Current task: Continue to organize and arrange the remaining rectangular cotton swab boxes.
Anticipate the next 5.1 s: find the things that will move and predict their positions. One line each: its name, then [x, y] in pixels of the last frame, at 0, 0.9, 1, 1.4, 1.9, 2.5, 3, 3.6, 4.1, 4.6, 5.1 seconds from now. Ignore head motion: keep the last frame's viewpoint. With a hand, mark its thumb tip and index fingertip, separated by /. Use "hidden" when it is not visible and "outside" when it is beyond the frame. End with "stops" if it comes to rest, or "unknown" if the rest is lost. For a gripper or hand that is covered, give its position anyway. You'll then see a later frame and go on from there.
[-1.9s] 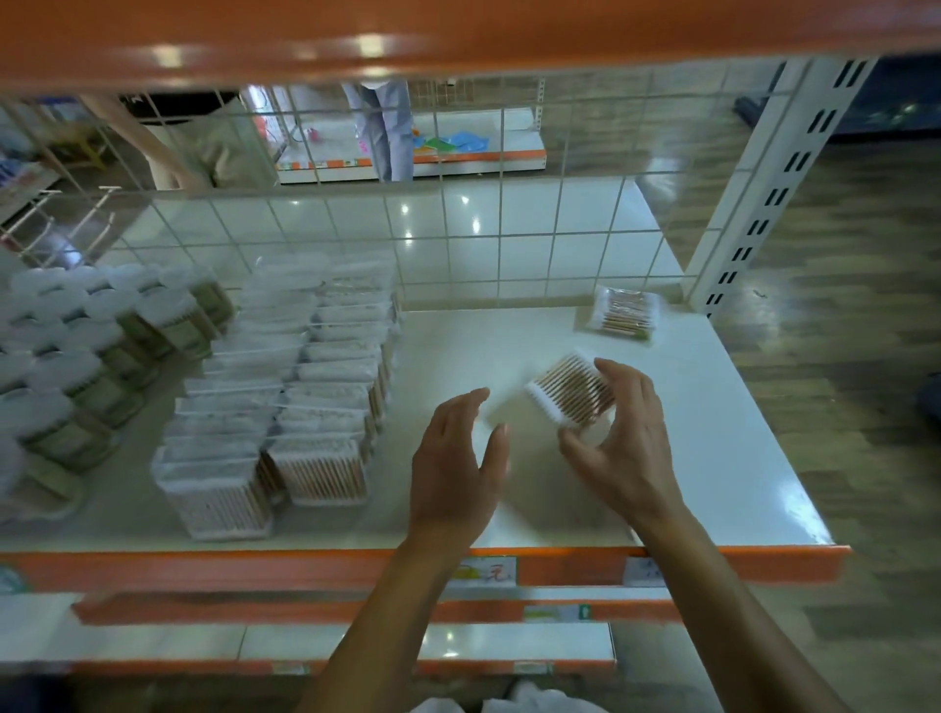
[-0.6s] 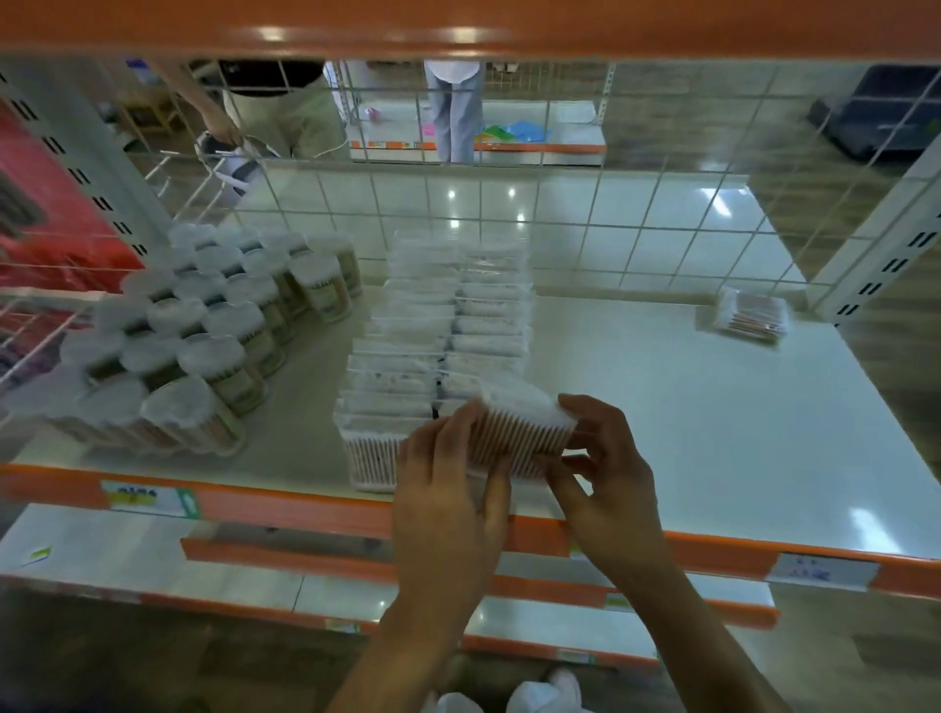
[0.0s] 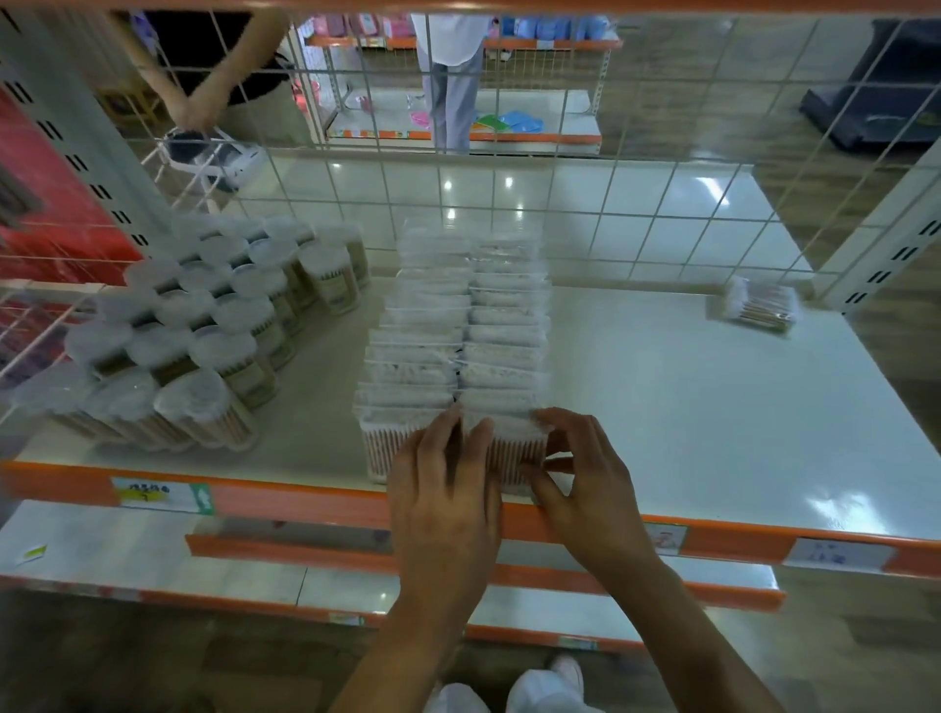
rectangular cotton swab pack: [762, 304] [762, 304] [762, 304] [762, 304] [769, 297] [750, 306] [709, 356] [714, 368] [697, 380] [602, 402] [516, 449]
left hand: [487, 467]/[475, 420] [518, 446]/[525, 393] [545, 438]/[550, 387] [669, 426]/[678, 383] [665, 426]/[673, 381] [653, 415]/[652, 369] [650, 403]/[648, 381] [693, 385]/[653, 367] [674, 389]/[653, 353] [613, 406]/[611, 386] [506, 458]/[465, 429]
right hand: [520, 464]/[531, 415] [529, 450]/[558, 400] [549, 442]/[572, 396] [656, 399]/[659, 382] [727, 336]/[746, 308] [721, 318]/[761, 309] [697, 359]/[707, 333] [751, 347]/[705, 327] [733, 367]/[728, 357] [628, 427]/[638, 364] [537, 472]/[554, 424]

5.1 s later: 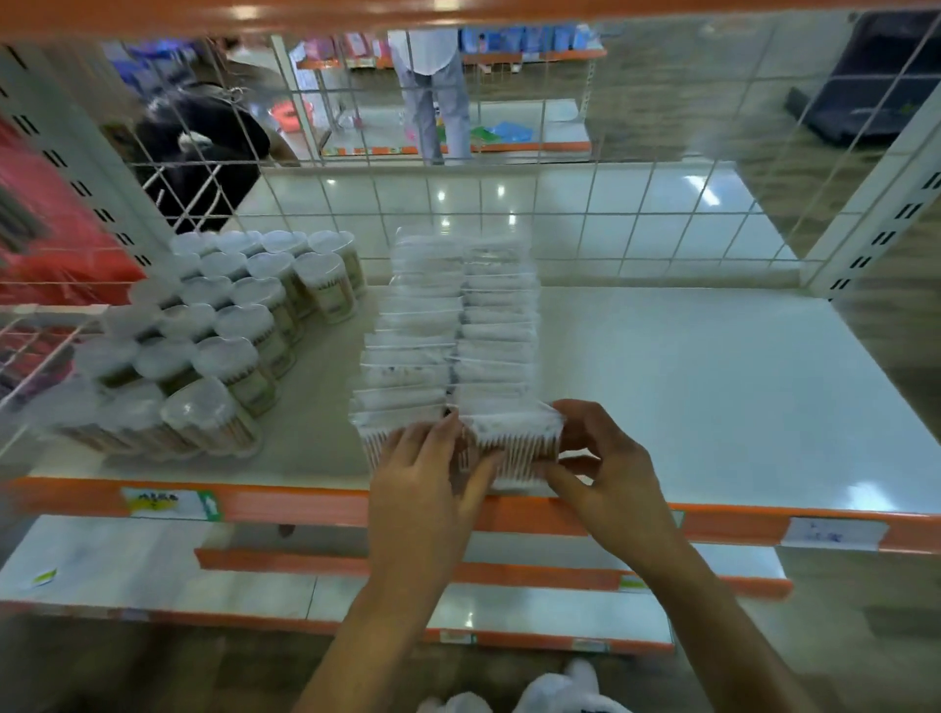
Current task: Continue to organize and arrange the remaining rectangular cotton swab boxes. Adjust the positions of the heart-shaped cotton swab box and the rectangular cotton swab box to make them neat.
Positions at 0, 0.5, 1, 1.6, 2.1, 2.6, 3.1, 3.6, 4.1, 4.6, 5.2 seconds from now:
rectangular cotton swab pack: [510, 441] [491, 459] [480, 451] [478, 458] [479, 453] [479, 453] [479, 453] [477, 443] stops
rectangular cotton swab pack: [382, 438] [382, 438] [415, 438] [407, 444] [409, 442] [409, 442] [409, 442] [426, 437] [419, 439] [424, 442] [410, 441]
left hand: [500, 448]/[460, 424] [435, 470]/[363, 372] [431, 471]/[395, 367] [395, 431]/[354, 353] [409, 318]/[388, 303] [442, 320]/[410, 280] [444, 463]/[445, 317] [445, 443]/[432, 326] [455, 459]/[437, 323] [456, 468]/[439, 334] [417, 443]/[394, 306]
right hand: [532, 463]/[545, 414] [489, 485]/[505, 395] [476, 470]/[489, 383] [453, 478]/[512, 368] [509, 359]/[562, 310] [456, 339]/[495, 285] [433, 476]/[447, 329] [438, 447]/[474, 356] [435, 454]/[469, 336] [460, 459]/[479, 351] [409, 401]/[430, 329]

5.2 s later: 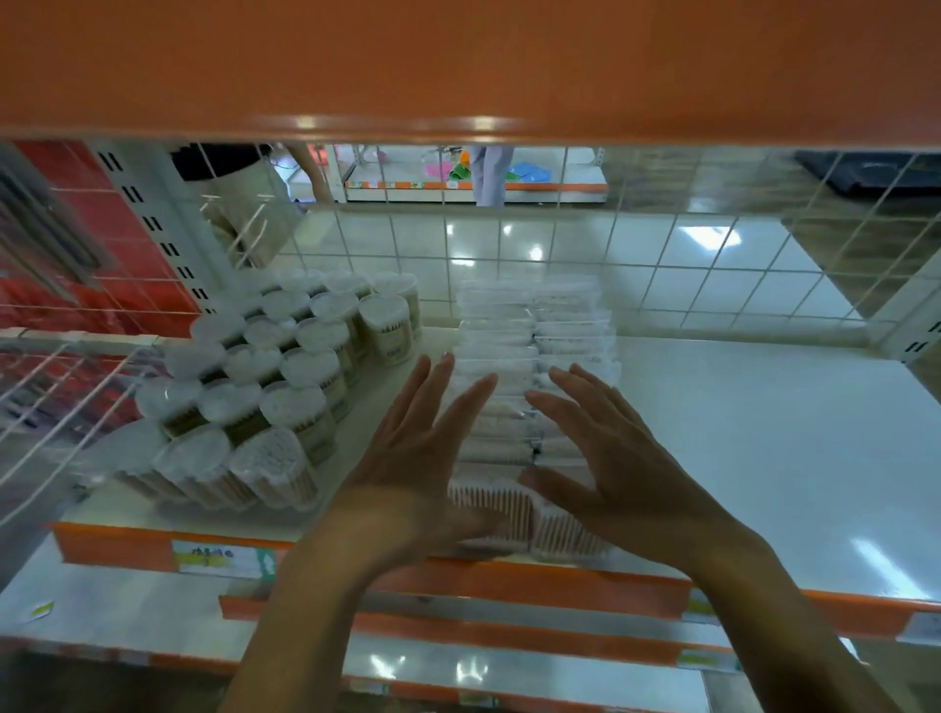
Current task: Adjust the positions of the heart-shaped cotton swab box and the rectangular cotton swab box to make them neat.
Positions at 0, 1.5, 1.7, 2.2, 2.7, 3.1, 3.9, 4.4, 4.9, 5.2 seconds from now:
heart-shaped cotton swab box: [129, 457] [129, 457] [122, 456] [90, 445] outside outside [4, 427] [93, 457] [97, 447] [84, 449]
left hand: [509, 512]/[500, 367] [161, 485]/[129, 379] [146, 479]/[139, 390] [104, 482]/[108, 399] [23, 462]/[16, 354] [30, 488]/[1, 360] [84, 460]/[67, 377] [155, 486]/[142, 418] [168, 474]/[147, 413] [163, 474]/[140, 410]
right hand: [523, 473]/[519, 386] [92, 473]/[129, 400] [82, 469]/[135, 416] [77, 462]/[107, 408] [68, 418]/[60, 369] [60, 406]/[65, 374] [110, 419]/[109, 393] [152, 471]/[188, 436] [175, 495]/[192, 447] [179, 497]/[188, 453]

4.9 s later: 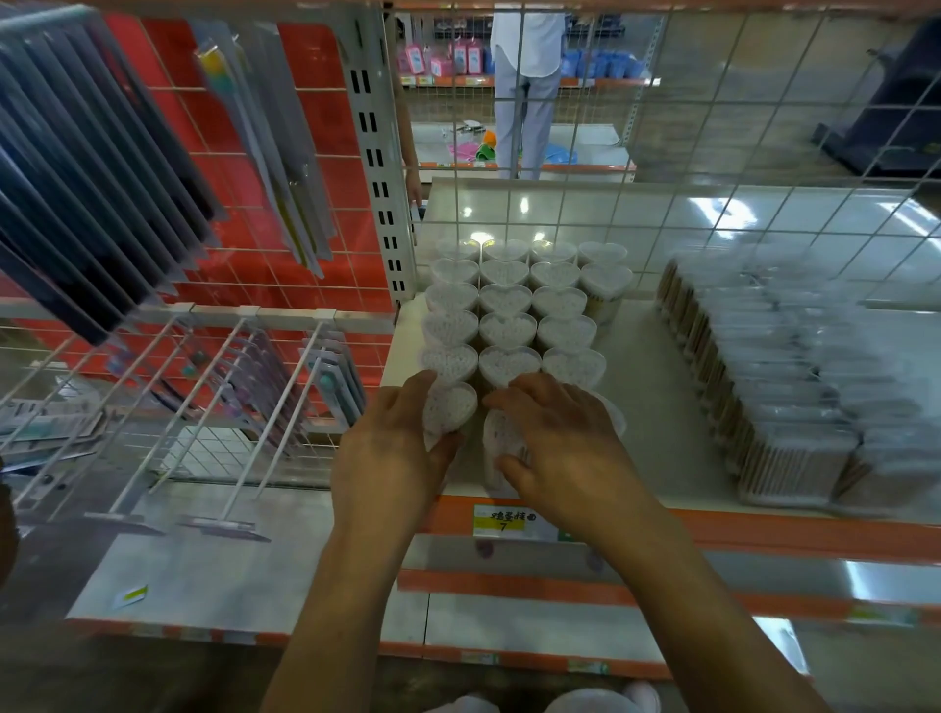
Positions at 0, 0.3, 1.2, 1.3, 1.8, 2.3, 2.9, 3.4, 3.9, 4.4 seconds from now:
heart-shaped cotton swab box: [504, 438] [505, 439] [562, 386] [551, 388] [515, 397] [521, 413] [528, 419] [517, 419] [519, 420] [540, 406]
heart-shaped cotton swab box: [610, 418] [610, 418] [610, 418] [610, 418] [610, 418] [610, 418] hidden hidden hidden [580, 423]
left hand: [460, 441]/[430, 380] [458, 441]/[427, 377] [594, 454]/[516, 337] [586, 447]/[503, 324] [558, 436]/[526, 359] [537, 450]/[522, 368] [518, 443]/[499, 373] [495, 457]/[487, 395] [504, 444]/[496, 390] [513, 450]/[495, 391]
right hand: [503, 459]/[493, 413] [509, 460]/[495, 418] [518, 375]/[553, 330] [518, 375]/[543, 333] [512, 409]/[499, 336] [524, 431]/[493, 353] [516, 438]/[527, 386] [509, 443]/[521, 403] [531, 442]/[522, 396] [556, 442]/[577, 384]

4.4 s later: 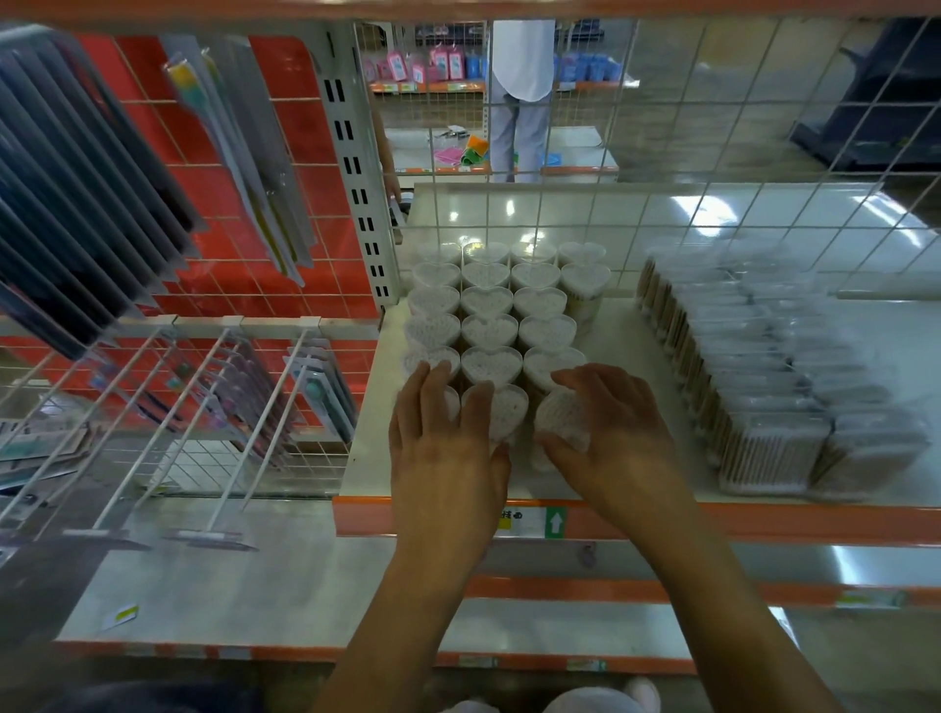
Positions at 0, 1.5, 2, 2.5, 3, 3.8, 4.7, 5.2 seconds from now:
heart-shaped cotton swab box: [560, 420] [569, 402] [572, 389] [576, 413] [565, 417] [523, 426] stops
left hand: [498, 449]/[478, 392] [585, 430]/[545, 366] [582, 433]/[535, 332] [555, 454]/[551, 386] [535, 465]/[543, 399] [631, 431]/[634, 366] [766, 462]/[779, 411] [767, 457]/[759, 413]
right hand: [539, 440]/[558, 382] [538, 427]/[537, 337] [565, 414]/[566, 339] [554, 436]/[577, 380] [540, 440]/[571, 389] [644, 430]/[663, 375] [814, 455]/[811, 420] [795, 471]/[794, 432]

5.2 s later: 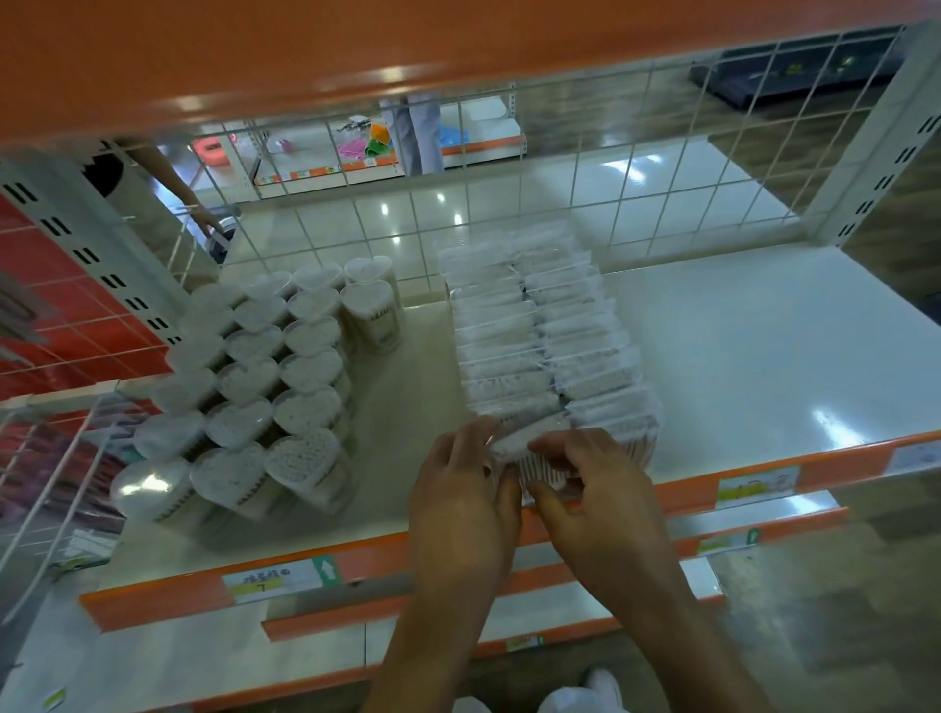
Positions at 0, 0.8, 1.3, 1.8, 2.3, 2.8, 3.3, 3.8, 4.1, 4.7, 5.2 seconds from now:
rectangular cotton swab pack: [626, 437] [626, 437] [626, 437] [626, 437] [626, 437] [626, 437] [625, 433] [681, 395] [673, 417] [638, 403] [621, 429]
rectangular cotton swab pack: [529, 456] [523, 431] [534, 425] [518, 442] [523, 450] [521, 452] [545, 444] stops
left hand: [511, 466]/[499, 423] [544, 431]/[530, 418] [521, 429]/[491, 355] [505, 453]/[487, 419] [511, 462]/[486, 425] [517, 464]/[483, 420] [508, 437]/[448, 394] [558, 420]/[528, 373] [625, 425]/[581, 368] [644, 435]/[594, 338] [605, 449]/[586, 407]
right hand: [526, 479]/[522, 440] [512, 454]/[507, 408] [557, 435]/[534, 373] [553, 430]/[534, 394] [570, 435]/[559, 395] [549, 442]/[629, 372] [575, 429]/[667, 364] [639, 412]/[711, 316] [674, 413]/[684, 318] [670, 372]/[653, 341] [638, 425]/[641, 383]

